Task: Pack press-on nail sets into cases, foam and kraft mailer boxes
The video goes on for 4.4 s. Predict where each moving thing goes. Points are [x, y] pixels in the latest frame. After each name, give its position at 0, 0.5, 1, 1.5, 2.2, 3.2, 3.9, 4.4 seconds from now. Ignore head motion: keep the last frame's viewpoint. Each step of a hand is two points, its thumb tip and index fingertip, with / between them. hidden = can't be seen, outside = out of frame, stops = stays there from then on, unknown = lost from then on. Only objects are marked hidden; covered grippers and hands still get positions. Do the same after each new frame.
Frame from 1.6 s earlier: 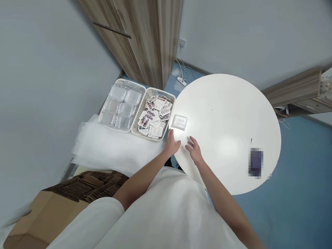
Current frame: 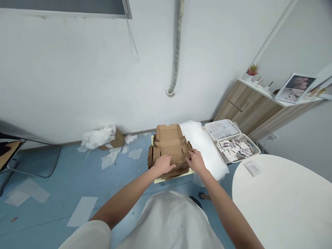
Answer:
flat kraft mailer box blank: [170, 145] [171, 146] [173, 143] [177, 141] [222, 164] [291, 245] [293, 242] [290, 239]
left hand: [175, 165]/[172, 160] [169, 160]/[169, 162] [167, 160]/[170, 161] [163, 155]/[161, 145] [194, 161]/[195, 148] [265, 217]/[264, 204] [264, 228]/[269, 218] [256, 236]/[266, 234]
right hand: [188, 158]/[187, 152] [180, 164]/[178, 164] [188, 155]/[193, 148] [196, 149]/[195, 144] [249, 193]/[244, 190] outside outside outside

